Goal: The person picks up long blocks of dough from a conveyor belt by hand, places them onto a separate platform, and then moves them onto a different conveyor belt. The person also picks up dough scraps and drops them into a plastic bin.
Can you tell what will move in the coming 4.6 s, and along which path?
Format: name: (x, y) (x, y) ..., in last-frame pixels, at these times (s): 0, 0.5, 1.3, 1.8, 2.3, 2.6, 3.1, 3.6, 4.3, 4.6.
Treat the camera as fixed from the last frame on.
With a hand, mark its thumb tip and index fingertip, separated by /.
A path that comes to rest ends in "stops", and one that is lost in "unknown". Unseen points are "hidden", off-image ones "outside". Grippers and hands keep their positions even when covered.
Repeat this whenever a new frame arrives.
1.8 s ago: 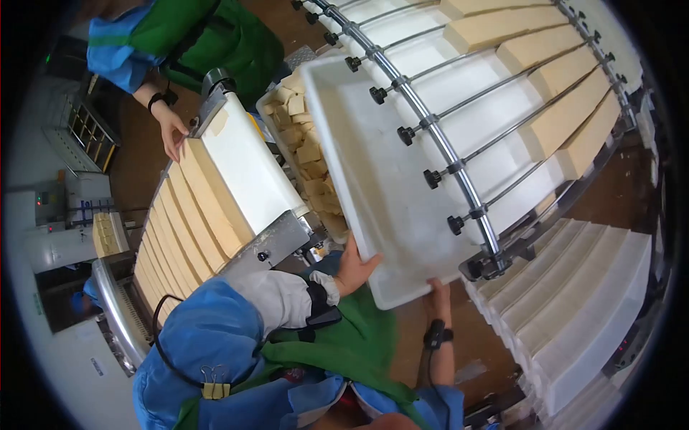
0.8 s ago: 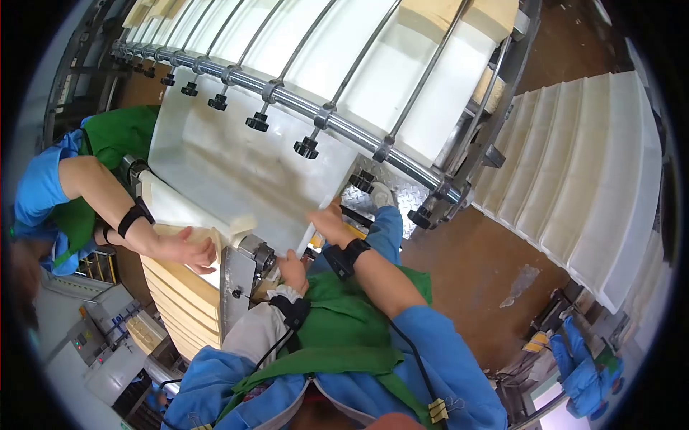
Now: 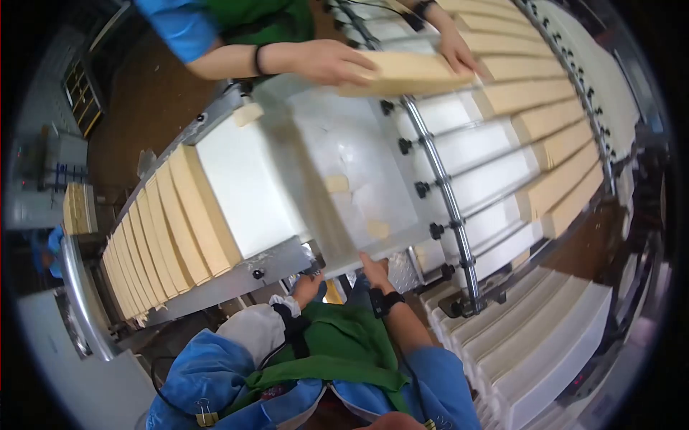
white plastic bin: (344, 177) (340, 149) stops
long dough block: (205, 210) (205, 210) (210, 208) (248, 191) (324, 178) (444, 158) (473, 144) (495, 141) (510, 136) (510, 136)
left hand: (325, 273)/(314, 275) (275, 298)/(275, 302) (220, 272)/(218, 253) (240, 254)/(214, 227) (275, 223)/(255, 193) (425, 195)/(402, 150) (462, 147)/(438, 122) (439, 152)/(428, 118) (216, 245)/(213, 235) (228, 257)/(221, 246)
right hand: (360, 253)/(372, 250) (332, 226)/(343, 221) (180, 179)/(175, 159) (224, 146)/(237, 114) (370, 158)/(364, 126) (499, 154)/(494, 122) (489, 144)/(501, 122) (462, 154)/(453, 136) (597, 80)/(631, 70) (432, 133)/(459, 86)

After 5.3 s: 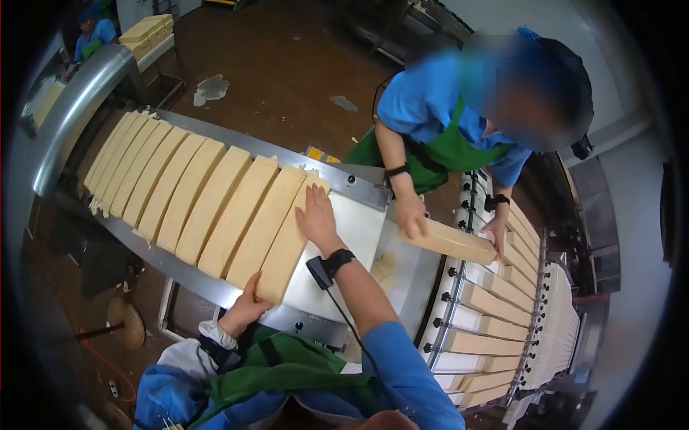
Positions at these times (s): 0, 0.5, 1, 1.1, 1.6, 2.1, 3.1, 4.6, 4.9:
long dough block: (291, 241) (296, 242) (333, 264) (337, 271) (449, 311) (471, 319) (491, 329) stops
left hand: (273, 306)/(260, 274) (275, 299)/(265, 269) (297, 305)/(291, 264) (301, 302)/(294, 266) (426, 318)/(436, 295) (468, 322)/(466, 294) (414, 292)/(414, 274) (413, 345)/(413, 336) (409, 347)/(407, 338)
right hand: (298, 209)/(310, 186) (299, 195)/(314, 180) (364, 261)/(376, 232) (369, 284)/(374, 251) (473, 323)/(485, 309) (486, 324)/(501, 321) (470, 364)/(486, 348) (459, 377)/(482, 376) (459, 378)/(482, 379)

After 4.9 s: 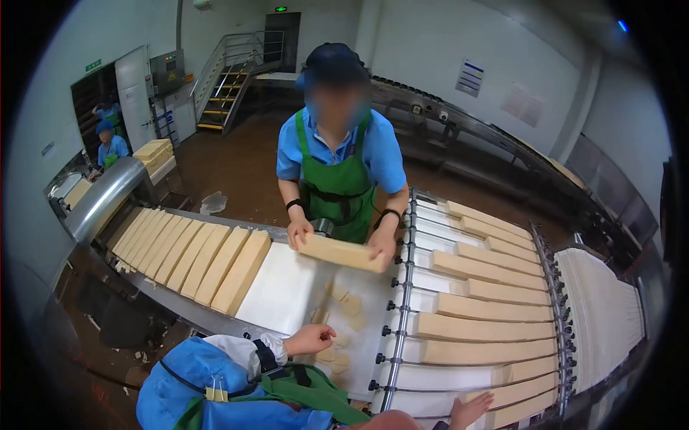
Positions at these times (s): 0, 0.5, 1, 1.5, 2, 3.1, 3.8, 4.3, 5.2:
long dough block: (242, 271) (242, 271) (242, 271) (250, 274) (253, 281) (382, 346) (440, 380) (457, 379) (482, 377)
left hand: (331, 342)/(332, 337) (323, 339)/(323, 333) (256, 324)/(252, 306) (231, 311)/(224, 295) (229, 309)/(230, 291) (337, 344)/(347, 319) (416, 373)/(417, 362) (440, 379)/(442, 374) (233, 320)/(221, 304)
right hand: (456, 400)/(488, 393) (456, 403)/(492, 399) (406, 343)/(424, 322) (254, 259)/(260, 244) (254, 244)/(265, 232) (421, 349)/(431, 334) (493, 356)/(499, 371) (450, 375)/(475, 361) (305, 291)/(311, 273)

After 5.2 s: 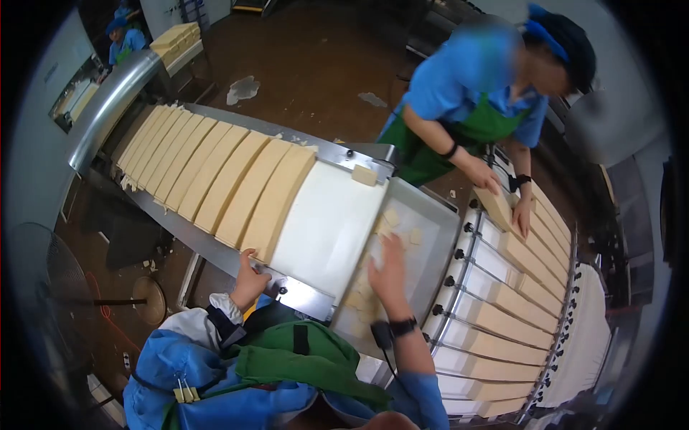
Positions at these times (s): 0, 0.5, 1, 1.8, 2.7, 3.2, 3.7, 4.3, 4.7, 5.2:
long dough block: (279, 201) (276, 203) (314, 227) (432, 398) (461, 412) (475, 410) (485, 409) stops
long dough block: (229, 181) (229, 181) (229, 181) (229, 181) (229, 181) (229, 181) (229, 181) (255, 198) (263, 200) (306, 236)
left hand: (268, 277)/(254, 252) (256, 258)/(251, 237) (279, 262)/(279, 232) (398, 409)/(416, 384) (433, 409)/(443, 395) (398, 355)/(406, 333) (247, 267)/(232, 246) (237, 251)/(234, 232) (249, 248)/(246, 221) (263, 250)/(267, 223)
right hand: (371, 259)/(385, 238) (280, 168)/(293, 152) (338, 194)/(367, 188) (459, 410)/(477, 396) (450, 420)/(470, 411) (452, 401)/(476, 395) (313, 271)/(310, 248) (264, 163)/(278, 147) (288, 168)/(311, 158) (339, 250)/(346, 226)

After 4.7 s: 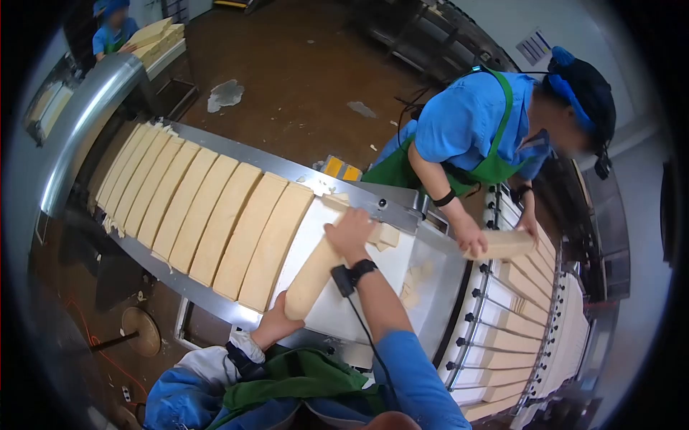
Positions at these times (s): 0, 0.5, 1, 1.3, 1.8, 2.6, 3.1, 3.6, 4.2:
long dough block: (315, 273) (367, 306) (488, 401) (488, 407) (509, 404) (506, 409) hidden hidden hidden
long dough block: (249, 236) (249, 236) (249, 236) (249, 236) (249, 236) (249, 236) (281, 255) (283, 259) (341, 299)
left hand: (302, 322)/(288, 289) (309, 316)/(311, 288) (449, 411)/(457, 389) (455, 419)/(461, 400) (463, 401)/(470, 389) (325, 336)/(312, 322) (267, 316)/(247, 289) (272, 315)/(255, 288) (302, 323)/(298, 286)
right hand: (329, 228)/(353, 214) (387, 308)/(395, 286) (481, 403)/(493, 388) (476, 405)/(484, 390) (470, 403)/(480, 393) (428, 370)/(434, 360) (280, 228)/(294, 203) (287, 204)/(304, 190) (374, 312)/(386, 282)

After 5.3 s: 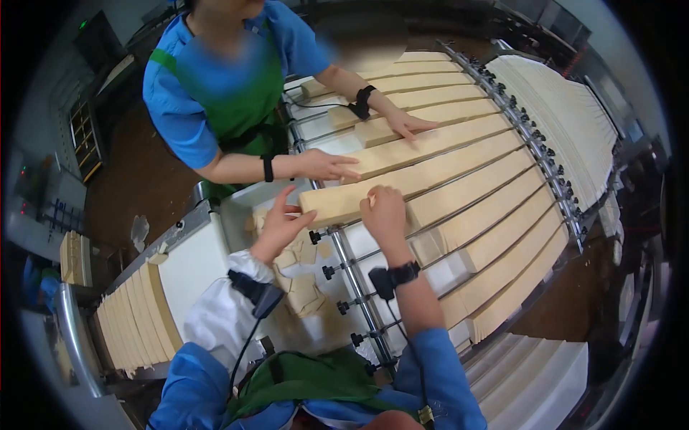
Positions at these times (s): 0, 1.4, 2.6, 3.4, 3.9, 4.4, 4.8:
long dough block: (347, 201) (450, 201) hidden hidden hidden hidden hidden
long dough block: (159, 312) (159, 312) (185, 304) (199, 303) (230, 309) (370, 314) (412, 290)
left hand: (313, 215)/(294, 191) (244, 318)/(237, 307) (188, 357)/(175, 342) (187, 349)/(174, 329) (203, 339)/(188, 319) (318, 366)/(317, 329) (383, 331)/(376, 299)
right hand: (365, 203)/(372, 191) (388, 226)/(418, 197) (154, 289)/(148, 270) (166, 267)/(172, 248) (238, 303)/(228, 283) (422, 302)/(412, 273) (438, 277)/(458, 251)

